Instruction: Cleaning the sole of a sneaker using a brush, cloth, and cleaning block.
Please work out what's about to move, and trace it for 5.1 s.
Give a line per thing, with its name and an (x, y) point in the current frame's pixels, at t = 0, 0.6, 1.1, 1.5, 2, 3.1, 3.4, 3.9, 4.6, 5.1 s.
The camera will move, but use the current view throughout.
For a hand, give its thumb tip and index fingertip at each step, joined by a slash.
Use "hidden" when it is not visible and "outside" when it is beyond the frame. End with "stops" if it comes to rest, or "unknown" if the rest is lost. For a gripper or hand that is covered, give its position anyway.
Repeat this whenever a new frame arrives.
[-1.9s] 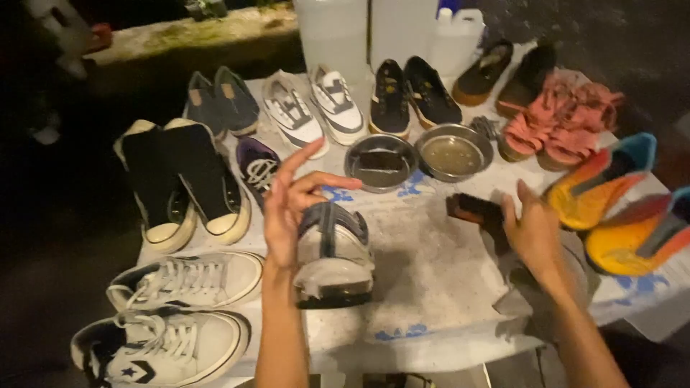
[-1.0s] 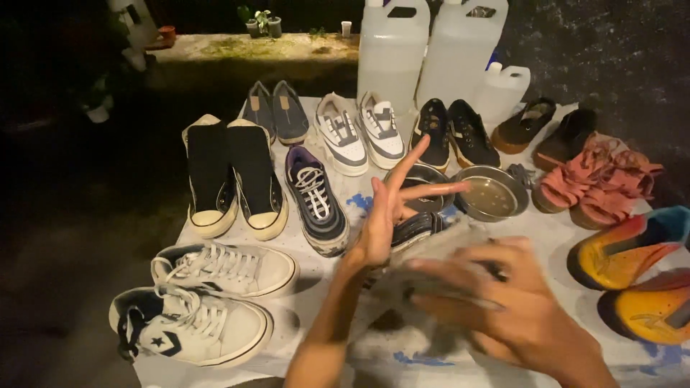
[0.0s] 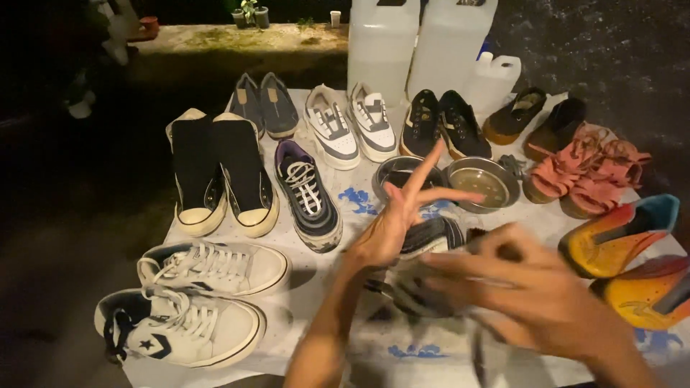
black and grey Nike sneaker: (420, 264) (421, 285) (426, 294) (415, 309) (412, 301) (414, 299) (423, 308) (426, 303) stops
grey cloth: (442, 289) (454, 242) (462, 257) (477, 290) (449, 275) (451, 266) (472, 290) (500, 264) (512, 259) (478, 277)
left hand: (387, 186)/(441, 139) (386, 199)/(395, 242) (381, 214)/(417, 147) (375, 216)/(411, 153) (381, 204)/(424, 146) (363, 212)/(399, 148) (380, 213)/(419, 148) (380, 213)/(414, 151) (385, 208)/(420, 149) (380, 205)/(425, 152)
right hand: (460, 305)/(438, 292) (458, 247)/(437, 222) (459, 236)/(435, 228) (440, 277)/(425, 257) (465, 342)/(454, 255) (447, 300)/(426, 239) (441, 276)/(437, 253) (517, 263)/(491, 216) (541, 265)/(517, 251) (455, 253)/(462, 233)

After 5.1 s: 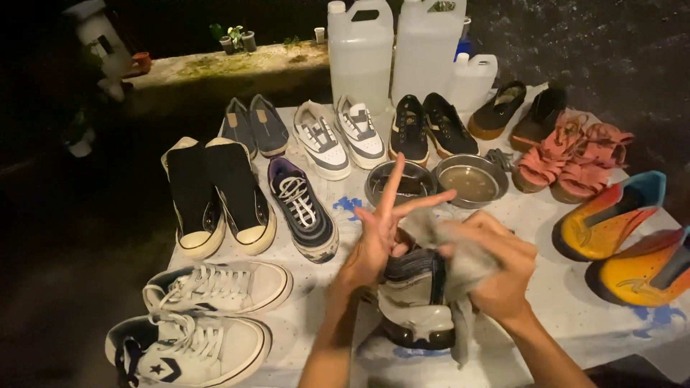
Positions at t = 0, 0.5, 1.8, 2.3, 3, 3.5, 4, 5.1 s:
black and grey Nike sneaker: (415, 297) (402, 303) (368, 291) (374, 287) (376, 291) (391, 271) (406, 279) (416, 306)
grey cloth: (458, 267) (446, 274) (400, 273) (437, 226) (431, 189) (470, 242) (457, 217) (466, 301)
left hand: (359, 209)/(399, 155) (353, 211)/(400, 158) (311, 199)/(362, 145) (320, 199)/(369, 147) (356, 196)/(402, 166) (375, 186)/(383, 143) (378, 198)/(411, 154) (386, 213)/(419, 163)
right hand: (438, 248)/(441, 228) (432, 259)/(436, 245) (418, 302)/(393, 281) (457, 216)/(448, 190) (460, 194)/(441, 168) (515, 223)/(506, 187) (455, 257)/(455, 200) (438, 287)/(439, 253)

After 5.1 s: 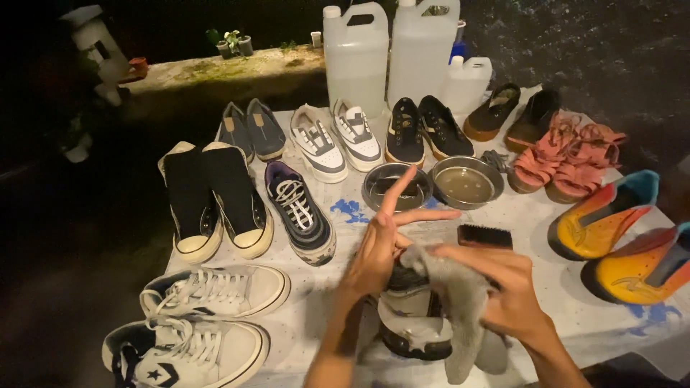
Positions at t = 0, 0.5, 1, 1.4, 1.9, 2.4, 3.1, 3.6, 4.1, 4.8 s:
black and grey Nike sneaker: (412, 307) (417, 302) (415, 304) (409, 304) (423, 290) (409, 267) (401, 268) (416, 277) (422, 281) (422, 270)
grey cloth: (461, 302) (467, 292) (480, 290) (489, 295) (506, 285) (503, 297) (505, 318) (479, 333) (485, 319) (492, 313)
left hand: (381, 216)/(413, 165) (389, 210)/(416, 163) (384, 214)/(407, 163) (361, 214)/(390, 160) (358, 222)/(369, 164) (449, 222)/(421, 158) (497, 205)/(466, 182) (520, 245)/(491, 222) (461, 279)/(460, 219) (454, 263)/(455, 214)
right hand: (434, 289)/(435, 255) (445, 253)/(456, 232) (477, 258)/(490, 230) (541, 326)/(518, 216) (514, 252)/(516, 238) (507, 268)/(505, 235) (536, 316)/(516, 263) (493, 305)/(511, 263) (508, 288)/(507, 254) (516, 280)/(522, 245)

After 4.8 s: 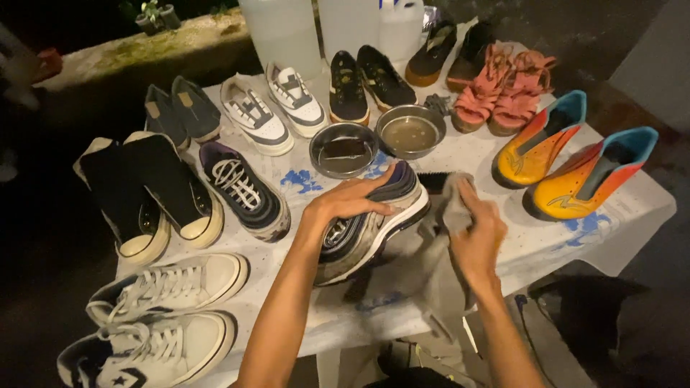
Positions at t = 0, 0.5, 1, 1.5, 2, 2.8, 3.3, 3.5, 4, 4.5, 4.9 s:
black and grey Nike sneaker: (369, 226) (348, 217) (339, 194) (330, 195) (326, 170) (340, 182) (326, 197) (333, 207) (363, 230) (365, 225) (349, 227)
grey cloth: (440, 253) (386, 266) (379, 250) (374, 219) (373, 223) (411, 188) (410, 192) (414, 207) (459, 244) (499, 233) (488, 214)
left hand: (396, 214)/(395, 165) (365, 194)/(361, 150) (339, 171)/(301, 113) (324, 170)/(273, 115) (324, 154)/(254, 100) (355, 227)/(279, 216) (336, 234)/(257, 220) (308, 257)/(275, 222) (394, 310)/(330, 209) (405, 287)/(383, 211) (405, 293)/(424, 309)
right hand: (458, 219)/(459, 184) (406, 251)/(397, 226) (405, 259)/(352, 220) (416, 236)/(347, 214) (414, 235)/(350, 203) (384, 226)/(402, 140) (409, 183)/(410, 172) (416, 206)/(395, 191) (449, 241)/(447, 224) (481, 225)/(434, 192) (474, 201)/(443, 196)

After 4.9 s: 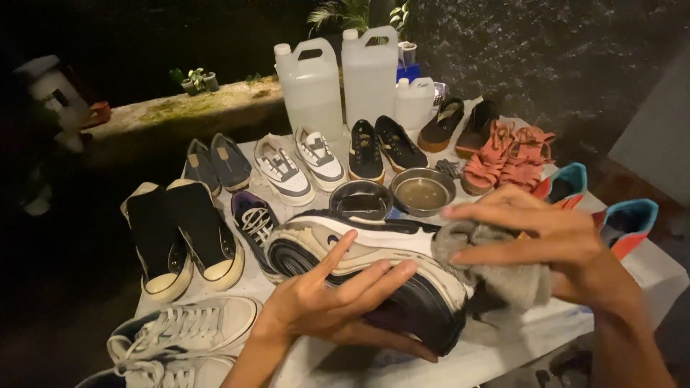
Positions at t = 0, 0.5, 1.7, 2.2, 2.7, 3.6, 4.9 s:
black and grey Nike sneaker: (372, 275) (363, 279) (366, 272) (361, 274) (347, 274) (348, 283) (412, 302)
grey cloth: (496, 269) (487, 282) (462, 265) (441, 267) (498, 296) (491, 295) (424, 265)
left hand: (421, 342)/(441, 355) (403, 319)/(458, 347) (409, 332)/(456, 342) (406, 344)/(452, 345) (399, 345)/(437, 334) (409, 346)/(444, 349) (481, 361)/(506, 358)
right hand: (484, 258)/(456, 252) (512, 239)/(420, 254) (495, 240)/(405, 254) (466, 234)/(413, 262) (528, 248)/(447, 265) (525, 249)/(449, 270) (455, 235)/(379, 260)

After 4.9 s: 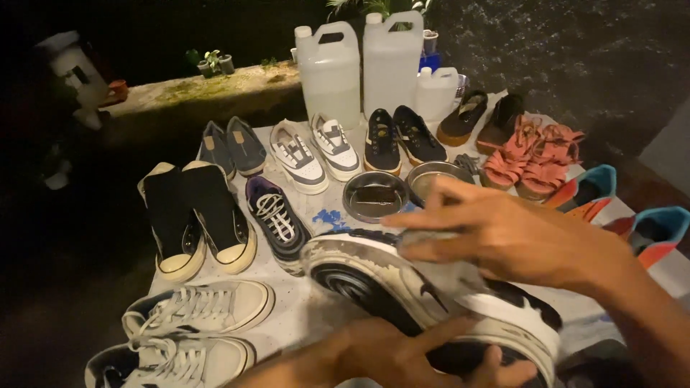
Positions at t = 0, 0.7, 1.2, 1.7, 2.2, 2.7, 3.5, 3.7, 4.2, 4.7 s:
black and grey Nike sneaker: (431, 302) (445, 311) (371, 283) (360, 271) (357, 277) (370, 285) (361, 275) (368, 267) (371, 289) (375, 289)
grey cloth: (447, 264) (400, 257) (472, 277) (474, 291) (494, 287) (463, 290) (476, 322) (475, 329) (466, 342) (508, 311)
left hand: (502, 367)/(531, 367) (493, 347)/(540, 378) (424, 347)/(461, 348) (416, 332)/(440, 322) (416, 334)/(436, 320) (421, 340)/(456, 323) (407, 327)/(421, 337) (401, 315)/(428, 335) (356, 321)/(357, 316) (357, 314)/(359, 325)
right hand: (482, 235)/(400, 256) (418, 214)/(352, 248) (506, 256)/(436, 268) (470, 243)/(427, 251) (486, 257)/(475, 236) (479, 255)/(407, 272) (435, 317)/(416, 241) (442, 298)/(436, 259) (439, 338)/(432, 304) (474, 296)/(481, 263)

